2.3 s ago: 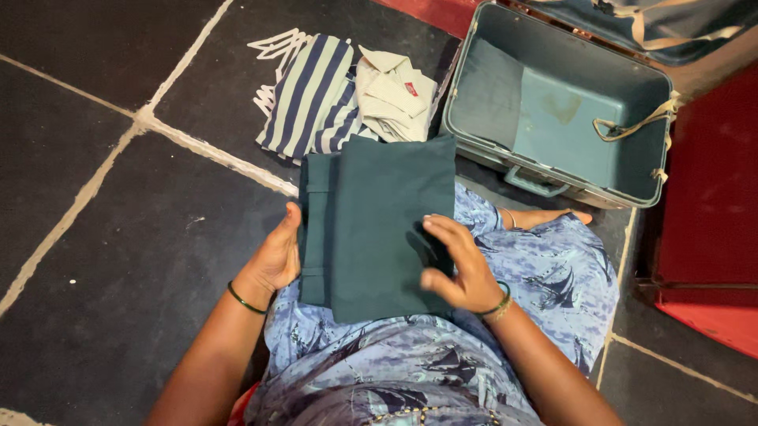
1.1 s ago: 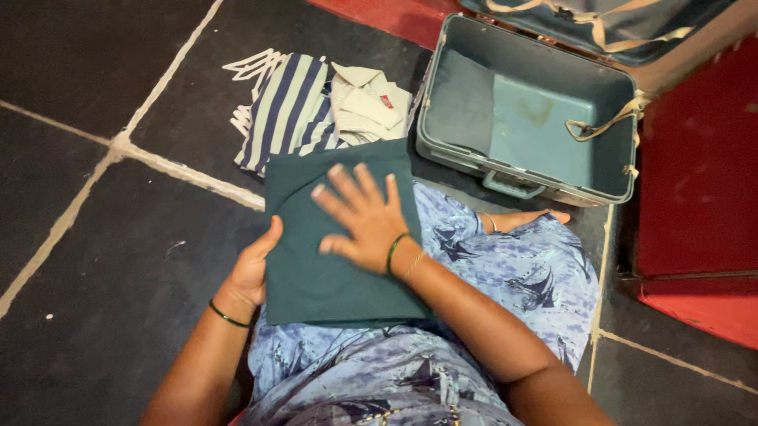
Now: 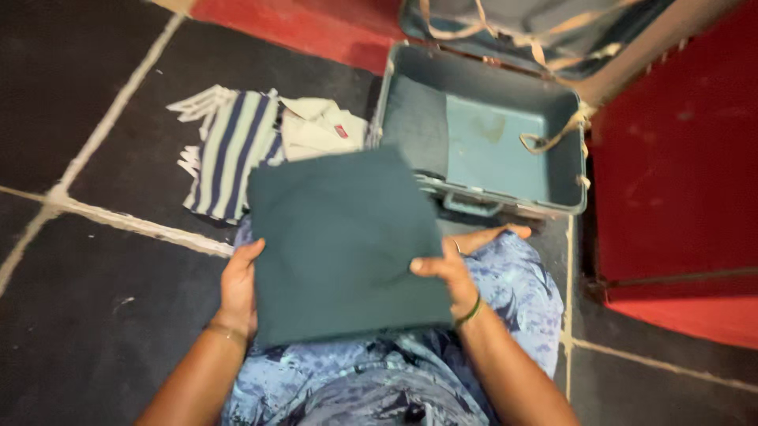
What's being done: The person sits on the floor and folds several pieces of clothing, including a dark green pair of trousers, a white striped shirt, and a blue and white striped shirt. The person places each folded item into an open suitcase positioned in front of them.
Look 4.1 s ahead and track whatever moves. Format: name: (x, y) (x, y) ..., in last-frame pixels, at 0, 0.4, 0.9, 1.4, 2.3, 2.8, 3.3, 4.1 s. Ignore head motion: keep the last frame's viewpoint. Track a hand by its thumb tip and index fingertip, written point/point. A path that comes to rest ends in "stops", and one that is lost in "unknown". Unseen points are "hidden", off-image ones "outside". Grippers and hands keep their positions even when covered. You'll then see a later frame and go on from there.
dark green trousers: (348, 248) (520, 123) (484, 173) (479, 173) (494, 151) stops
white pinstriped shirt: (322, 130) (322, 130) (322, 130) (322, 130) (322, 130) (318, 141) (351, 179) (336, 279)
left hand: (259, 240)/(298, 237) (333, 238)/(365, 221) (322, 245)/(358, 241) (318, 243)/(349, 241) (336, 185)/(321, 122) (318, 150)/(319, 150) (344, 214)/(336, 182) (238, 274)/(254, 256)
right hand: (418, 268)/(403, 235) (553, 151)/(563, 101) (515, 193)/(515, 177) (509, 205)/(532, 183) (430, 224)/(434, 200) (441, 211)/(442, 199) (468, 205)/(445, 193) (496, 237)/(520, 214)

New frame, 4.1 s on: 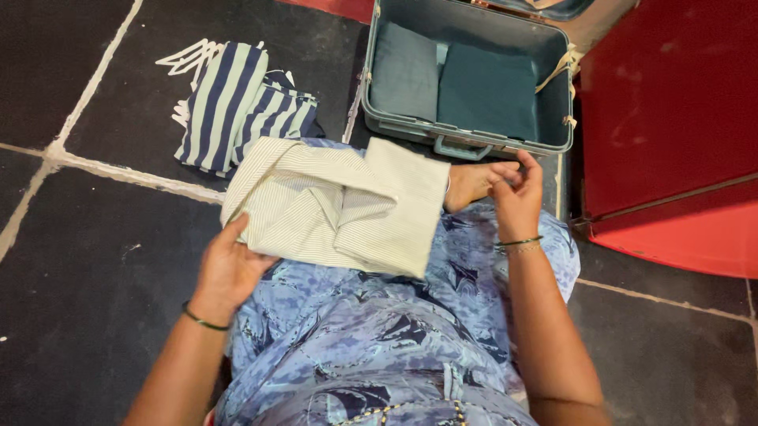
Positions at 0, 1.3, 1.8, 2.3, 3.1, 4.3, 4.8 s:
white pinstriped shirt: (338, 207) (419, 227) (418, 223) (407, 238) (400, 220) (377, 212) (394, 224)
left hand: (241, 219)/(255, 202) (289, 159)/(281, 139) (292, 170)/(282, 150) (307, 182)/(296, 160) (309, 175)/(289, 145) (284, 219)/(283, 202) (275, 253)/(297, 216)
right hand: (494, 177)/(518, 153) (514, 272)/(536, 239) (621, 311)/(618, 309) (493, 261)/(487, 216) (501, 202)/(508, 195) (426, 150)/(434, 122) (446, 295)/(431, 272)

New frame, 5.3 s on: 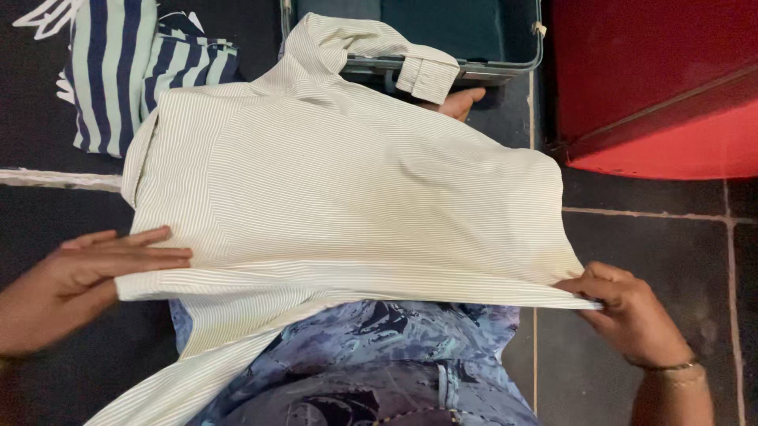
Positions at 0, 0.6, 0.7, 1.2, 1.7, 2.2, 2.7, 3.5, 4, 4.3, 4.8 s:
white pinstriped shirt: (343, 195) (339, 200) (346, 186) (345, 182) (329, 183) (327, 183) (324, 184) (330, 186) (348, 185) (343, 188) (342, 187)
left hand: (126, 285)/(182, 266) (163, 237)/(187, 228) (165, 184)/(188, 184) (171, 158)/(170, 161) (170, 160)/(165, 161) (177, 161)/(175, 166) (175, 156)/(170, 157) (172, 154)/(166, 156) (185, 166)/(159, 155) (264, 198)/(268, 144) (283, 207)/(274, 144)
right hand: (566, 314)/(552, 286) (565, 263)/(559, 258) (565, 226)/(560, 222) (556, 193)/(561, 197) (350, 225)/(355, 171) (225, 319)/(183, 284) (231, 311)/(205, 293) (513, 99)/(533, 113) (513, 220)/(506, 209) (495, 190)/(501, 176) (529, 193)/(562, 187)

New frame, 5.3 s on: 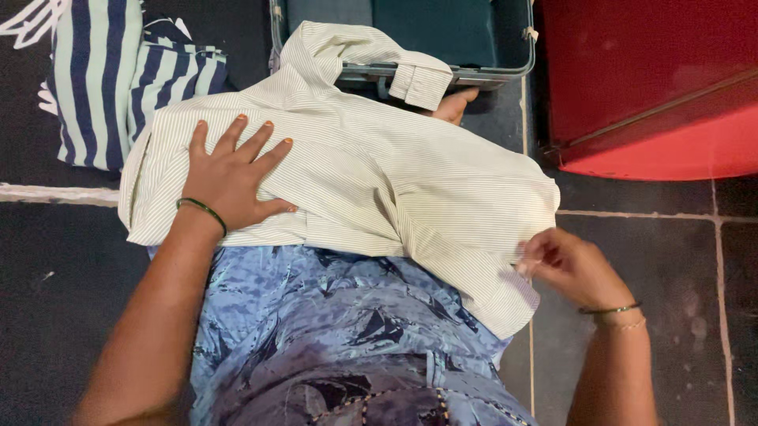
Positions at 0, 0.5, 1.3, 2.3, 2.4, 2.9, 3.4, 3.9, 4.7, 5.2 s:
white pinstriped shirt: (346, 183) (348, 177) (348, 177) (353, 205) (354, 208) (339, 215) (335, 217) (340, 217) (369, 208) (347, 239)
left hand: (293, 212)/(288, 145) (300, 207)/(296, 140) (274, 188)/(296, 153) (216, 271)/(251, 209) (214, 274)/(250, 217) (237, 334)/(246, 285) (139, 109)/(226, 116) (232, 154)/(237, 134) (252, 84)/(261, 77) (198, 201)/(210, 173)
right hand: (518, 273)/(529, 247) (577, 245)/(571, 229) (572, 223)/(577, 189) (533, 267)/(571, 236) (537, 244)/(580, 204) (420, 98)/(424, 97) (346, 66)/(335, 60) (477, 124)/(481, 108) (570, 166)/(572, 148) (546, 205)/(550, 195)

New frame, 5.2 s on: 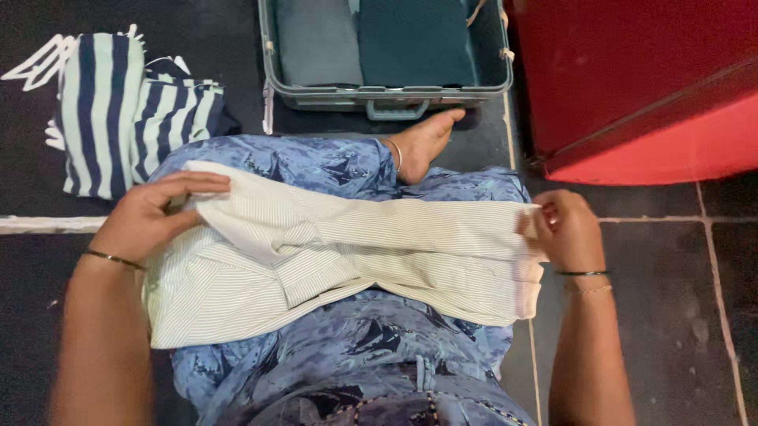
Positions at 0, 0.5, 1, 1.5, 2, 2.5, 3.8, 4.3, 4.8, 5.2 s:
white pinstriped shirt: (349, 251) (342, 236) (341, 237) (327, 278) (329, 277) (316, 272) (352, 257) (339, 264) (342, 256) (360, 248)
left hand: (210, 217)/(222, 191) (219, 193)/(226, 181) (221, 180)/(222, 169) (223, 193)/(226, 181) (217, 211)/(206, 200) (248, 319)/(274, 284) (250, 191)/(235, 167) (238, 224)/(254, 172) (218, 227)/(233, 225) (242, 224)/(231, 221)
right hand: (538, 215)/(542, 205) (306, 292)/(313, 270) (303, 270)/(308, 254) (470, 350)/(440, 358) outside/(515, 419) (546, 114)/(534, 95) (538, 372)/(506, 385) (603, 401)/(589, 404) (638, 223)/(652, 208) (550, 233)/(565, 212)

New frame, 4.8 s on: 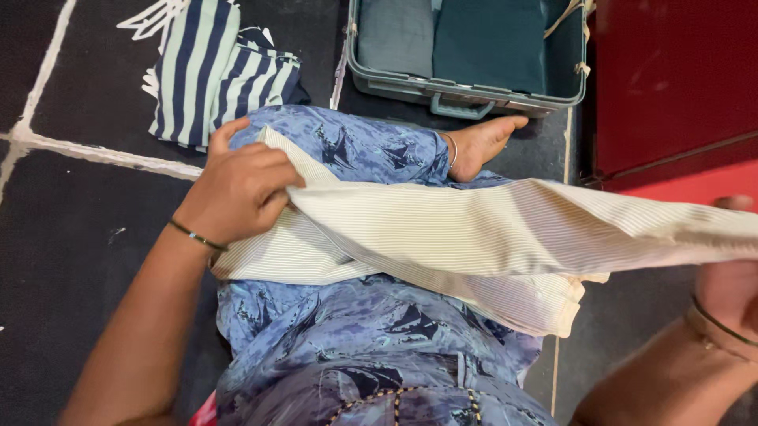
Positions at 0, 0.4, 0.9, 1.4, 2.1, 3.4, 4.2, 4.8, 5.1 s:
white pinstriped shirt: (397, 234) (405, 233) (408, 239) (407, 227) (394, 211) (382, 211) (393, 212) (381, 214) (396, 220)
left hand: (277, 189)/(291, 190) (298, 191)/(287, 187) (294, 175)/(277, 161) (254, 126)/(251, 125) (207, 95)/(180, 71) (268, 113)/(264, 113) (276, 103)/(261, 53) (376, 205)/(380, 158) (398, 220)/(399, 179)
right hand: (716, 248)/(736, 234) (601, 249)/(620, 230) (590, 295)/(593, 286) (615, 244)/(614, 238) (595, 227)/(595, 229) (556, 224)/(574, 206) (597, 239)/(579, 242) (563, 245)/(546, 232) (630, 229)/(594, 207)

